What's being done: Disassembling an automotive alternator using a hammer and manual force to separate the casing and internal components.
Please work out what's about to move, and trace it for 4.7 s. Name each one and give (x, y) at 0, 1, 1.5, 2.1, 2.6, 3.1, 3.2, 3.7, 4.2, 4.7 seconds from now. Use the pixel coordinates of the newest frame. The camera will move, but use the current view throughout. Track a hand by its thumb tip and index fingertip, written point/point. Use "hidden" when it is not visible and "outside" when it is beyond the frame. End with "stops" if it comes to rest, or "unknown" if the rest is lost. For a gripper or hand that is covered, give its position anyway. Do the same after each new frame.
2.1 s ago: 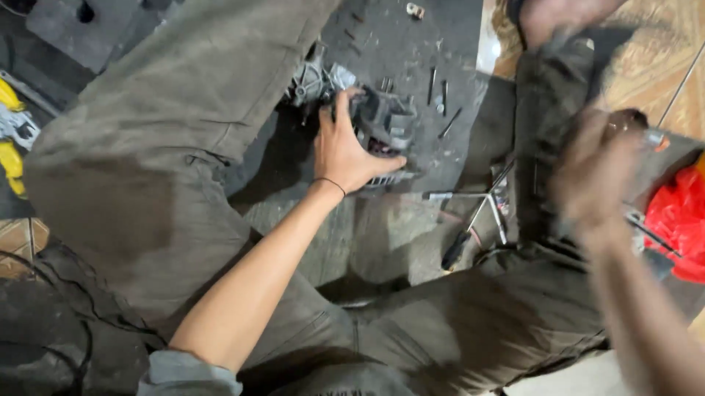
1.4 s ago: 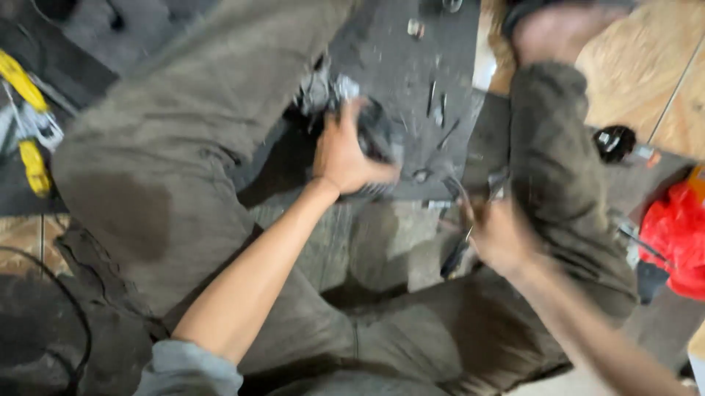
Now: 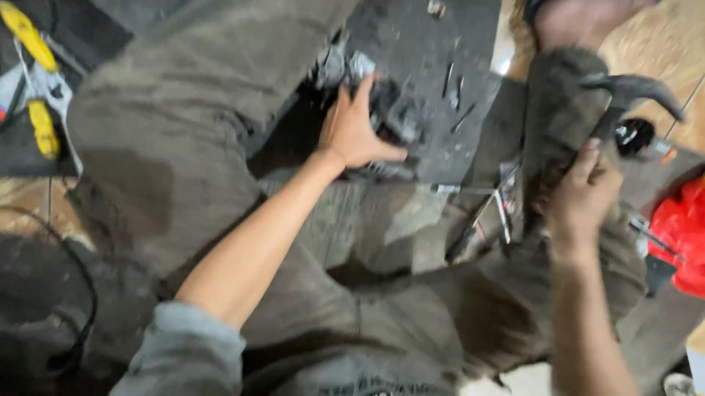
grey metal alternator: (383, 126) (388, 120) (387, 132) (384, 126) (390, 122) (400, 114) (403, 114) (403, 114) (398, 119) (401, 128)
claw hammer: (608, 123) (472, 146) (458, 117) (444, 123) (444, 121) (483, 107) (471, 110) (464, 115) (471, 109) (472, 90)
left hand: (401, 156)/(374, 77) (400, 151)/(381, 69) (387, 125)/(351, 87) (369, 132)/(345, 96) (381, 127)/(352, 100) (411, 135)/(377, 87) (411, 134)/(379, 86) (409, 138)/(379, 89) (384, 92)/(351, 84) (386, 153)/(355, 121)
right hand: (530, 168)/(533, 149) (474, 149)/(462, 169) (434, 110)/(437, 123) (391, 146)/(424, 131) (394, 141)/(422, 131) (431, 122)/(459, 119) (414, 128)/(447, 120) (422, 123)/(445, 131) (425, 119)/(448, 124) (412, 115)/(448, 104)

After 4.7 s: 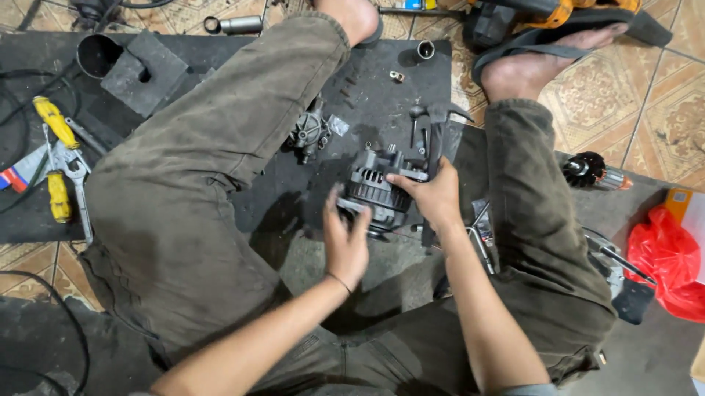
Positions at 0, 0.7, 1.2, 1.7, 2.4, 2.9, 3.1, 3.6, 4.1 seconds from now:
grey metal alternator: (380, 189) (420, 192) (415, 181) (416, 181) (422, 183) (397, 183) (374, 175) (377, 171) (380, 174)
claw hammer: (435, 154) (435, 141) (455, 137) (465, 174) (467, 191) (443, 197) (421, 188) (440, 181) (479, 172)
left hand: (369, 211)/(339, 187) (424, 231)/(412, 201) (431, 186)/(373, 171) (439, 186)/(376, 174) (445, 189)/(382, 164) (417, 196)/(356, 162) (395, 187)/(334, 153) (397, 180)/(342, 140) (400, 178)/(358, 145)
right hand: (388, 177)/(418, 166) (425, 195)/(422, 156) (440, 175)/(450, 151) (455, 183)/(461, 183) (450, 184)/(467, 186) (429, 198)/(434, 194) (409, 191)/(420, 188) (421, 183)/(433, 188) (493, 179)/(498, 198)

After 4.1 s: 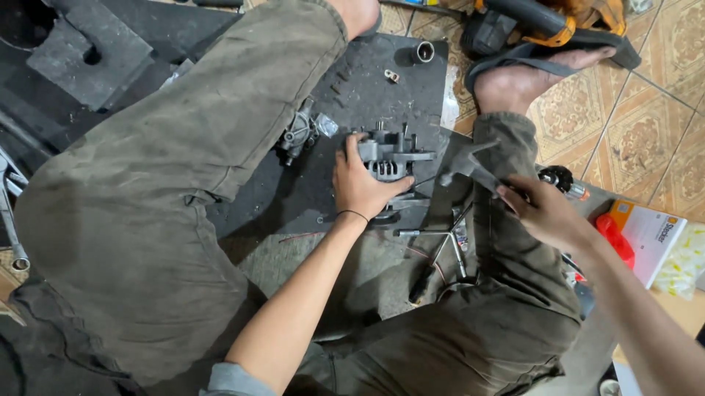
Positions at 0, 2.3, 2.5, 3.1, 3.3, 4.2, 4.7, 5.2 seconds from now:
grey metal alternator: (386, 174) (386, 177) (397, 186) (389, 179) (381, 177) (384, 182) (370, 182) (376, 186)
claw hammer: (487, 181) hidden (467, 236) (498, 217) (467, 220) (423, 215) (411, 209) (409, 221)
left hand: (407, 181)/(364, 139) (399, 196)/(384, 143) (400, 204)/(389, 143) (403, 198)/(378, 129) (399, 197)/(377, 130) (395, 200)/(369, 139) (382, 204)/(350, 146) (393, 206)/(362, 144)
right hand: (501, 191)/(502, 211) (547, 208)/(541, 216) (470, 260)/(469, 272) (541, 242)/(539, 247) (512, 243)/(503, 244) (416, 202)/(413, 212) (397, 207)/(398, 212) (390, 220)/(392, 226)

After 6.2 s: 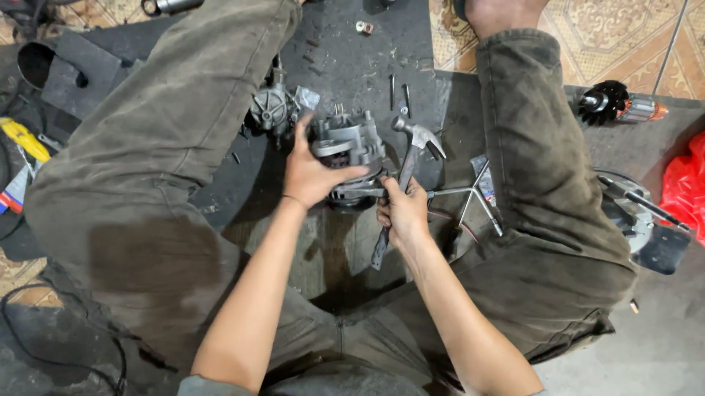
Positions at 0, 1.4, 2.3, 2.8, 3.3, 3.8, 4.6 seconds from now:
claw hammer: (405, 174) (437, 158) (437, 150) (416, 178) (422, 172) (425, 170) (423, 154)
left hand: (370, 174)/(312, 112) (377, 170)/(337, 115) (395, 159)/(339, 84) (373, 161)/(320, 89) (360, 159)/(358, 113) (369, 170)/(364, 128) (362, 172)/(359, 119)
right hand: (382, 176)/(388, 182) (456, 158)/(458, 187) (438, 160)/(432, 180) (365, 189)/(394, 189) (383, 180)/(402, 187) (387, 176)/(404, 182) (432, 170)/(448, 196)

